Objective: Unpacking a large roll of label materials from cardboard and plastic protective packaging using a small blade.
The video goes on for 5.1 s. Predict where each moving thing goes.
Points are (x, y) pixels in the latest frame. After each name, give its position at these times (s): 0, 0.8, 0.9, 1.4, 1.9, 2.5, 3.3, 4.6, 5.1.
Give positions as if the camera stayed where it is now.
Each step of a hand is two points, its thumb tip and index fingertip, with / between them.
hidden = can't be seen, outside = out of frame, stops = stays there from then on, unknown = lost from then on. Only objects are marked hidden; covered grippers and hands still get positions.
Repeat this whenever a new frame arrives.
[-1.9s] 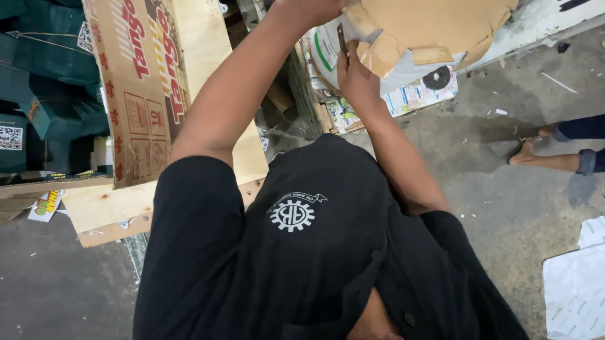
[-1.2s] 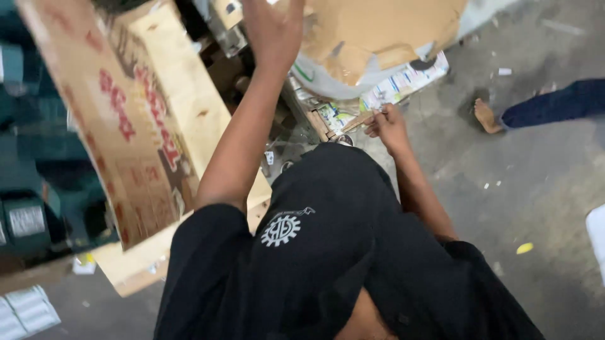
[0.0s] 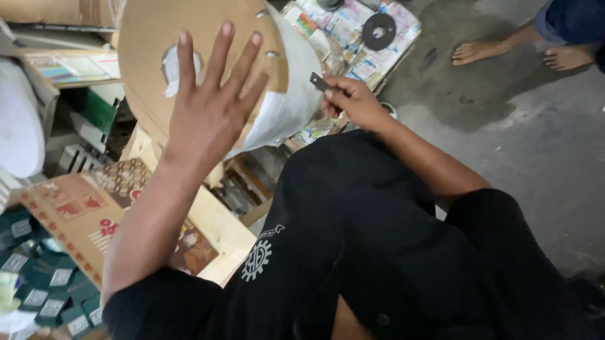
small metal blade: (321, 84) (302, 92) (298, 85) (291, 68) (296, 37) (277, 26) (273, 14) (267, 7) (259, 2)
round cardboard cover: (194, 68) (195, 70) (200, 71) (207, 60) (208, 63) (202, 62) (194, 52) (190, 55) (191, 64)
left hand: (235, 93)/(267, 69) (274, 84)/(267, 67) (267, 77)/(265, 64) (273, 70)/(273, 50) (273, 75)/(274, 54) (270, 78)/(269, 59) (270, 33)/outside outside (254, 17)/(236, 1)
right hand: (328, 95)/(321, 91) (310, 102)/(308, 99) (307, 95)/(305, 94) (299, 77)/(294, 80) (306, 36)/(298, 27) (289, 31)/(290, 23) (281, 23)/(277, 16) (275, 11)/(270, 3) (271, 11)/outside

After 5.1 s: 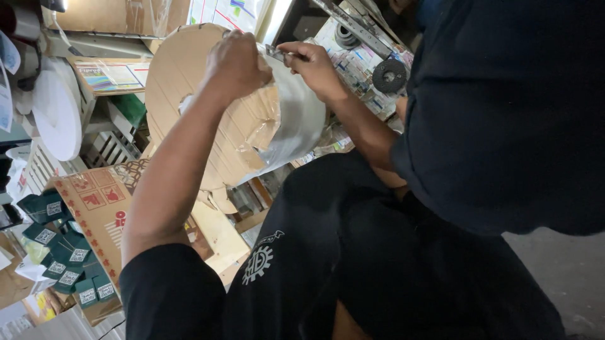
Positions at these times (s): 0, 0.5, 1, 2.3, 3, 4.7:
small metal blade: (275, 52) (280, 67) (275, 62) (265, 24) hidden hidden
round cardboard cover: (206, 106) (207, 105) (206, 105) (205, 106) (197, 108) (229, 98)
large white label roll: (288, 113) (288, 113) (288, 113) (288, 113) (247, 82) (256, 89)
left hand: (266, 70)/(253, 54) (265, 70)/(248, 60) (256, 66)/(240, 67) (210, 71)/(204, 58) (224, 179)/(203, 151) (226, 179)/(230, 164)
right hand: (285, 61)/(278, 49) (289, 73)/(280, 68) (281, 67)/(274, 60) (259, 39)/(265, 21) (264, 29)/(257, 23) outside

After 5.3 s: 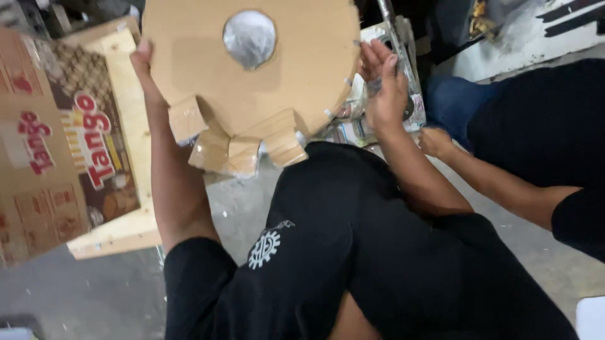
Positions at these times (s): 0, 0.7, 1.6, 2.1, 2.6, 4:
small metal blade: (374, 86) (370, 92) (355, 92) (347, 92) (348, 94) (350, 114)
round cardboard cover: (250, 52) (274, 50) (275, 51) (272, 50) (267, 49) (241, 62)
large white label roll: (251, 42) (294, 93) stops
left hand: (140, 47)/(173, 33) (349, 118)/(359, 83) (343, 104)/(351, 89) (343, 108)/(349, 87) (346, 108)/(345, 90) (361, 110)/(349, 108)
right hand: (397, 57)/(373, 41) (372, 95)/(371, 89) (356, 96)/(354, 96) (348, 97)/(346, 102) (352, 96)/(346, 97) (356, 115)/(347, 115)

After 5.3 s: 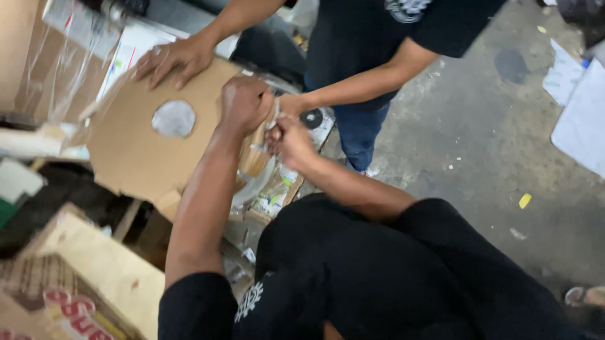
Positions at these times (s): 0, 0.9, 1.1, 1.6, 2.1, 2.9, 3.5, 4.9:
small metal blade: hidden hidden hidden hidden hidden (270, 124) (261, 130) (264, 142)
round cardboard cover: (170, 127) (160, 146) (168, 136) (191, 141) (193, 133) (166, 133) (181, 105) (200, 97)
taped cardboard scrap: (255, 154) (249, 154) (251, 146) (273, 50) (286, 153) hidden hidden hidden
left hand: (270, 92)/(263, 96) (264, 87)/(255, 92) (255, 84)/(248, 83) (240, 163)/(227, 130) (261, 128)/(258, 98) (254, 133)/(252, 116) (255, 131)/(256, 114) (218, 105)/(213, 102)
right hand: (281, 114)/(278, 119) (265, 127)/(270, 130) (269, 125)/(270, 129) (287, 74)/(284, 75) (302, 163)/(297, 155) (273, 127)/(271, 128) (264, 136)/(262, 132) (268, 145)/(265, 140)

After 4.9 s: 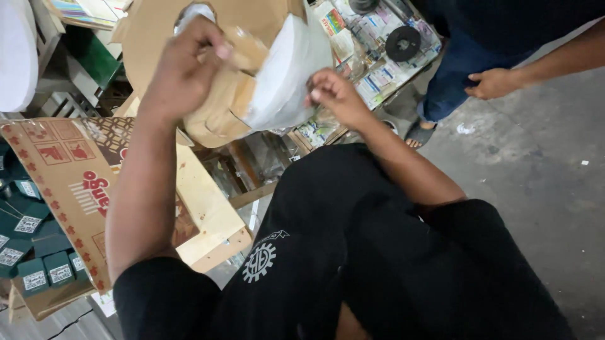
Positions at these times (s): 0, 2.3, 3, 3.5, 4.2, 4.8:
small metal blade: (311, 90) hidden hidden hidden hidden outside
round cardboard cover: (213, 52) outside outside outside outside outside
right hand: (314, 95)/(313, 88) outside outside unknown

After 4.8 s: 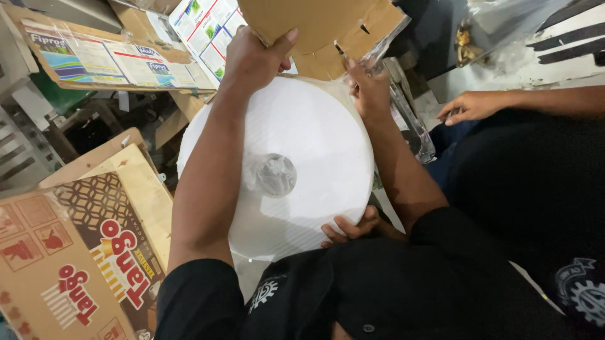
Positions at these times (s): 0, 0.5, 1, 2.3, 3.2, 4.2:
round cardboard cover: (317, 28) (89, 40) (156, 90) outside outside outside
left hand: (296, 32)/(289, 46) (210, 4)/(217, 4) (150, 18)/(169, 21) (155, 198)/(148, 184) outside outside/(313, 330)

